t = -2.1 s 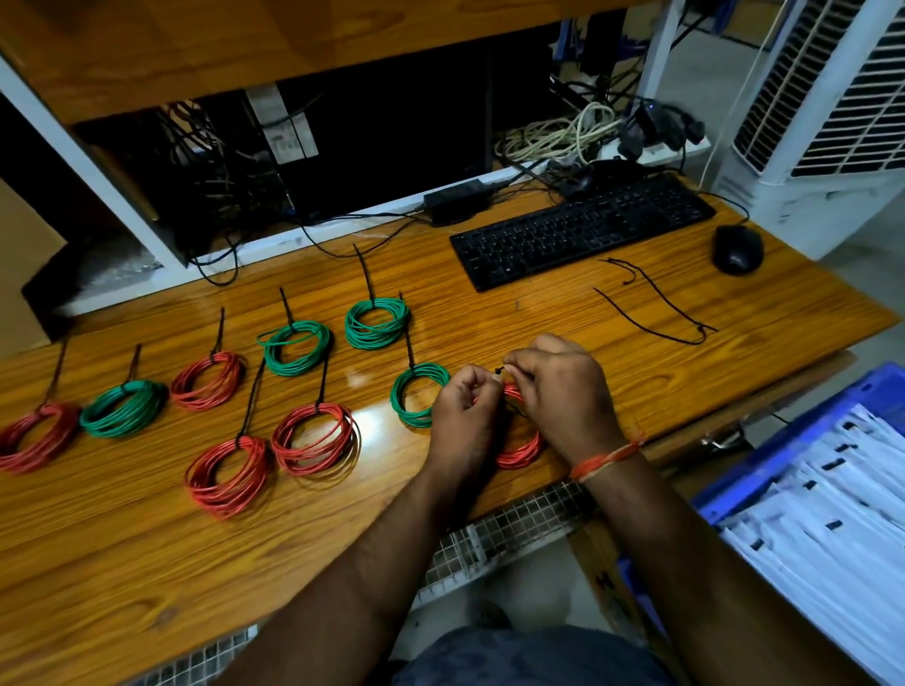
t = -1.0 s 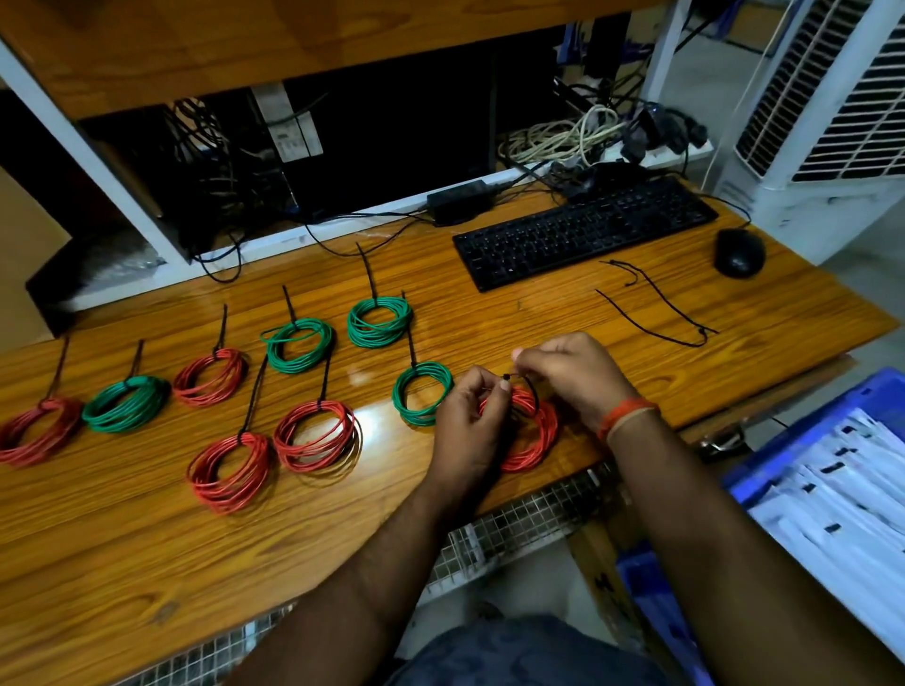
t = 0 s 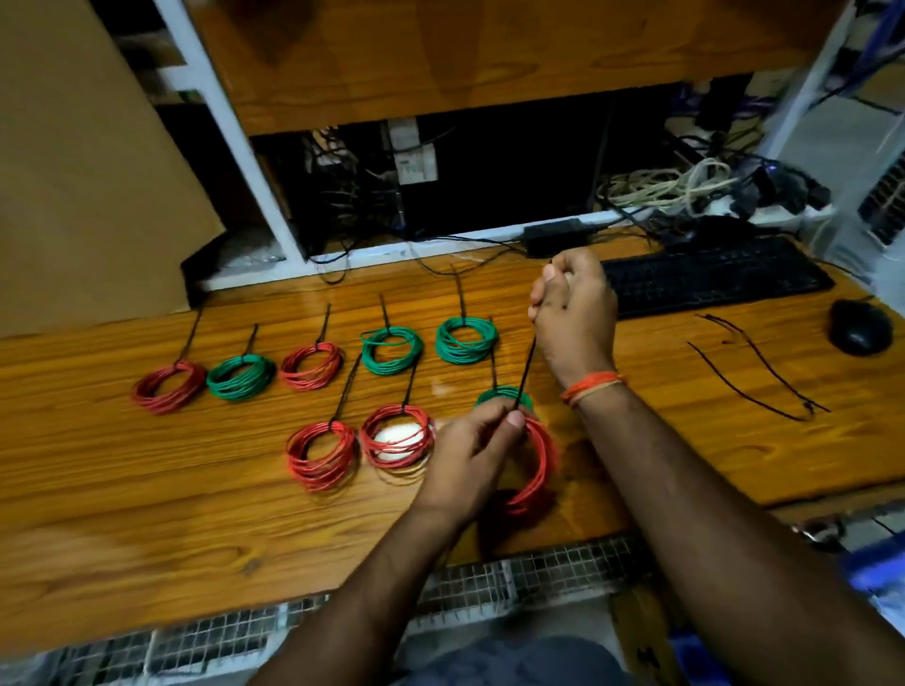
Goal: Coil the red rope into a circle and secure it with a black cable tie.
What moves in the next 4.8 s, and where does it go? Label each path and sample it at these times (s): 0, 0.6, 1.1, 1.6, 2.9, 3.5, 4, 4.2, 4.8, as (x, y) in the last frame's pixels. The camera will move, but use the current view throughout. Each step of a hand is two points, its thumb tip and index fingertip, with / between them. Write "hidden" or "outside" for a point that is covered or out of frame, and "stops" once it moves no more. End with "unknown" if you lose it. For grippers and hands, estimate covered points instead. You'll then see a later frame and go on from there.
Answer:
coiled red rope: (526, 464) (212, 454) (239, 467) (228, 468) (228, 468) hidden hidden hidden hidden
black cable tie: (525, 376) (215, 386) (243, 401) (245, 418) (245, 418) hidden hidden hidden hidden
left hand: (520, 414)/(531, 423) (213, 408)/(207, 429) (231, 434)/(232, 431) (463, 383)/(457, 366) outside outside outside outside outside
right hand: (554, 265)/(545, 277) (222, 402)/(230, 401) (249, 416)/(256, 419) (479, 375)/(481, 380) outside outside outside outside outside

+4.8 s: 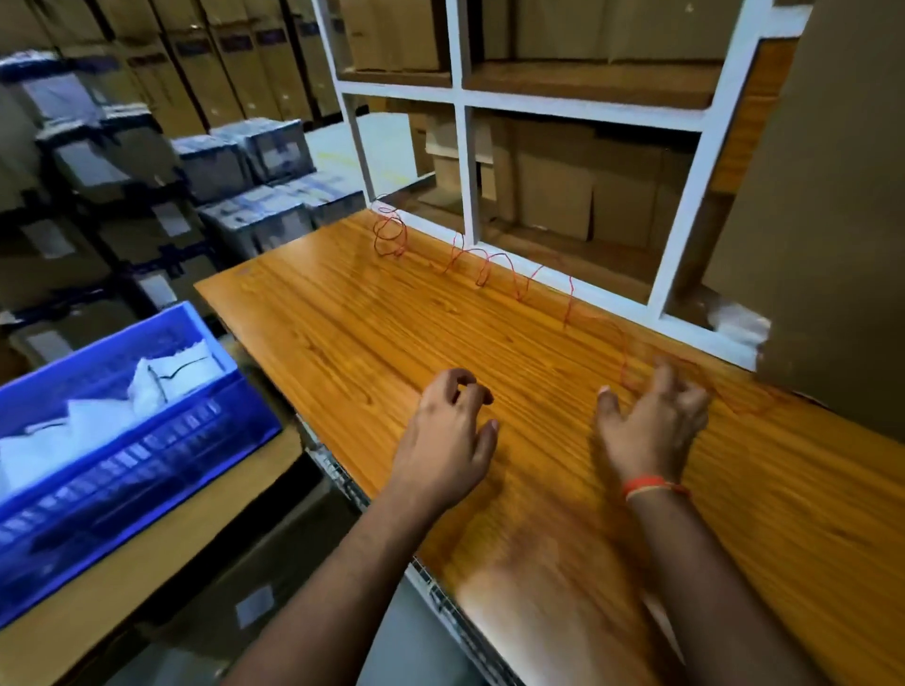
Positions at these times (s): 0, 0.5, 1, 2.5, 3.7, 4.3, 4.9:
long thin red rope: (495, 269) (495, 269) (495, 269) (806, 604) outside hidden hidden
left hand: (493, 416)/(483, 398) (453, 293)/(446, 277) (421, 253)/(407, 228) outside outside unknown
right hand: (605, 396)/(654, 366) (559, 334)/(593, 298) (480, 304)/(486, 267) outside outside unknown

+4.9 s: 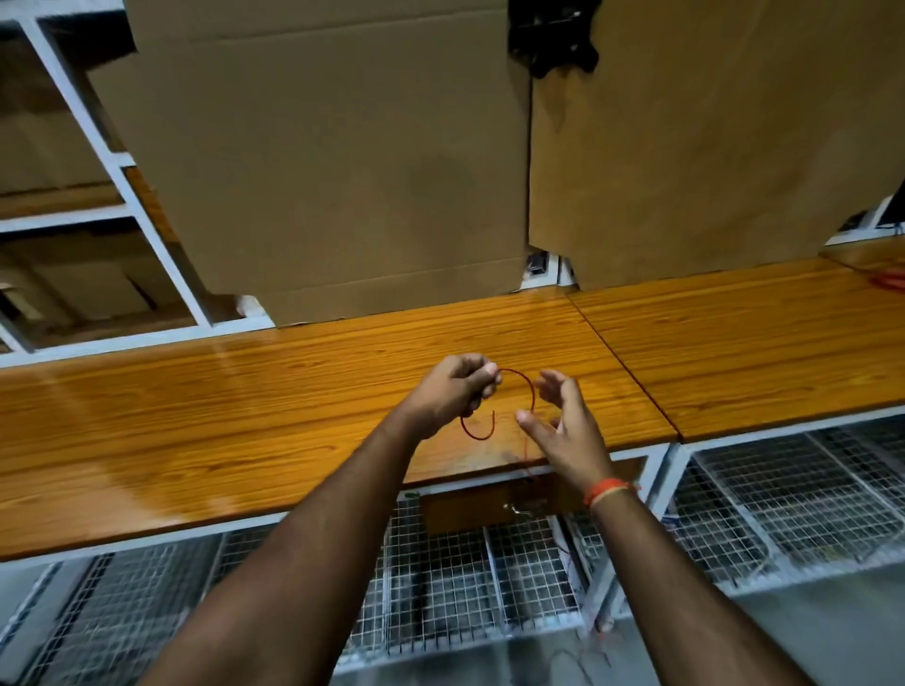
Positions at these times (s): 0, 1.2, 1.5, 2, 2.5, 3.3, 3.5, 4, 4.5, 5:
long thin red rope: (516, 403) (479, 403) (482, 380) (448, 372) (451, 375) (380, 368) (390, 407) (392, 421) (408, 448) (405, 432)
left hand: (495, 364)/(497, 383) (433, 321)/(437, 342) (429, 317)/(434, 340) (411, 317)/(415, 345) (418, 327)/(419, 341) (332, 340)/(337, 343) (354, 360)/(371, 365) (376, 397)/(388, 414) (379, 408)/(388, 424) (377, 409)/(381, 428)
right hand: (520, 414)/(535, 380) (453, 362)/(467, 373) (457, 326)/(455, 322) (438, 329)/(441, 346) (439, 320)/(445, 349) (474, 435)/(469, 443) (444, 436)/(440, 436) (439, 424)/(436, 415) (402, 408)/(394, 421) (418, 394)/(407, 428)

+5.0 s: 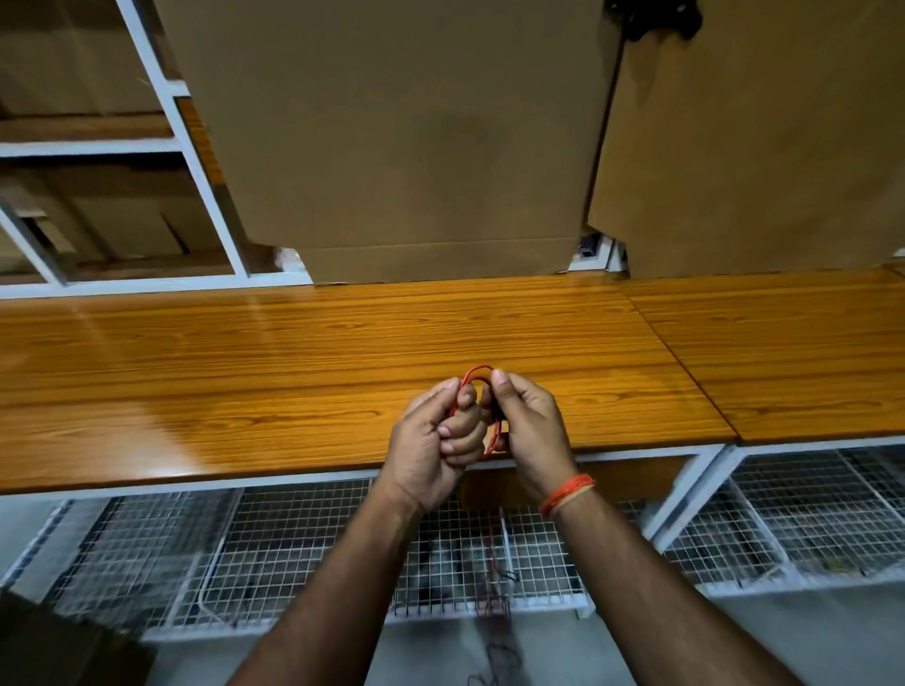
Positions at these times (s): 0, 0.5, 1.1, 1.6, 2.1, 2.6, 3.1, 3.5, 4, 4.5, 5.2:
long thin red rope: (482, 407) (432, 405) (450, 421) (462, 426) (476, 444) (489, 454) (424, 409) (479, 442) (486, 443) (484, 448) (466, 447)
left hand: (458, 381)/(465, 401) (394, 380)/(387, 392) (429, 388)/(447, 409) (438, 391)/(445, 411) (455, 411)/(475, 436) (471, 410)/(470, 430) (384, 383)/(385, 391) (471, 406)/(481, 437) (460, 401)/(470, 431) (450, 407)/(450, 429) (466, 420)/(471, 448)
right hand: (497, 369)/(480, 403) (506, 453)/(498, 464) (473, 411)/(465, 403) (462, 395)/(450, 411) (491, 378)/(502, 433) (497, 408)/(506, 439) (547, 491)/(544, 492) (487, 423)/(485, 422) (496, 406)/(491, 436) (510, 434)/(504, 458) (473, 443)/(470, 435)

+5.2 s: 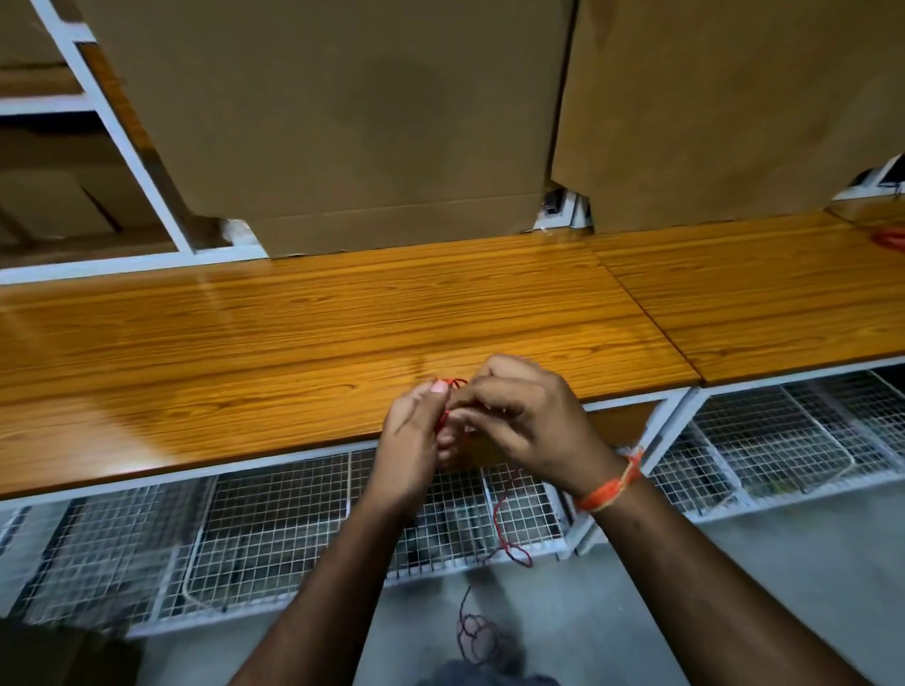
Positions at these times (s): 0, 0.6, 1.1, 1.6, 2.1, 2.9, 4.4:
long thin red rope: (450, 410) (471, 429) (475, 421) (475, 423) (422, 396) (467, 422) (436, 415)
left hand: (448, 383)/(455, 411) (455, 381)/(464, 414) (451, 378)/(451, 403) (448, 386)/(452, 405) (383, 359)/(382, 377) (440, 372)/(450, 409) (410, 376)/(434, 412)
right hand: (457, 405)/(453, 397) (477, 377)/(474, 411) (481, 361)/(473, 397) (481, 361)/(490, 395) (509, 437)/(511, 417) (471, 348)/(465, 334) (441, 381)/(437, 364)

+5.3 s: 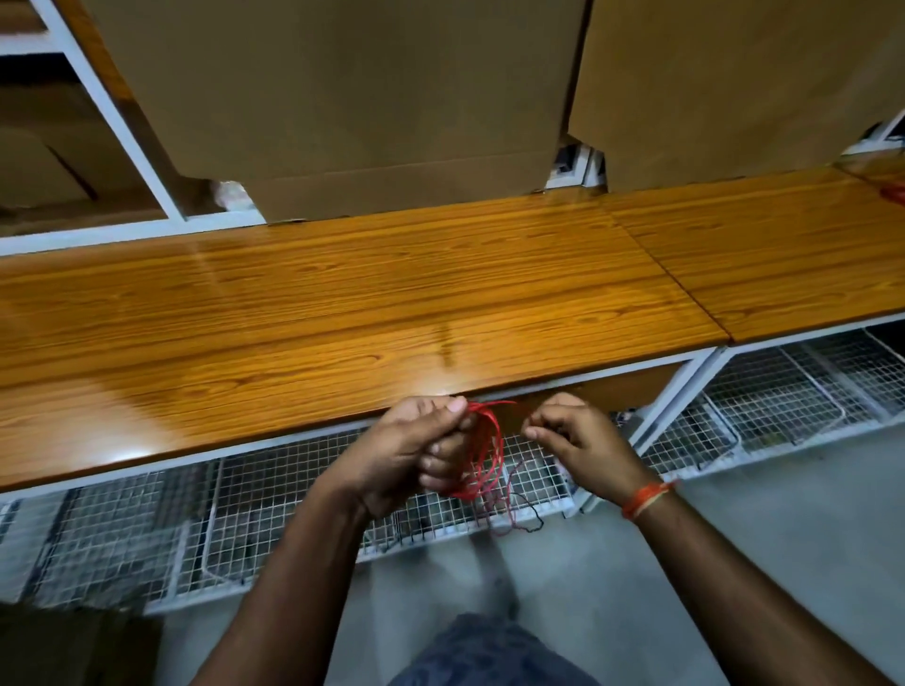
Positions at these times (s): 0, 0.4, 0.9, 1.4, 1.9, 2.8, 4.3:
long thin red rope: (481, 447) (445, 430) (507, 436) (558, 448) (570, 466) (529, 475) (544, 439)
left hand: (466, 401)/(462, 426) (445, 401)/(436, 436) (505, 383)/(499, 416) (584, 406)/(571, 443) (592, 438)/(571, 464) (515, 411)/(522, 449) (511, 387)/(530, 422)
right hand: (527, 430)/(523, 436) (563, 386)/(557, 397) (587, 426)/(581, 431) (579, 495)/(578, 509) (596, 461)/(592, 462) (605, 406)/(602, 423) (553, 391)/(527, 393)

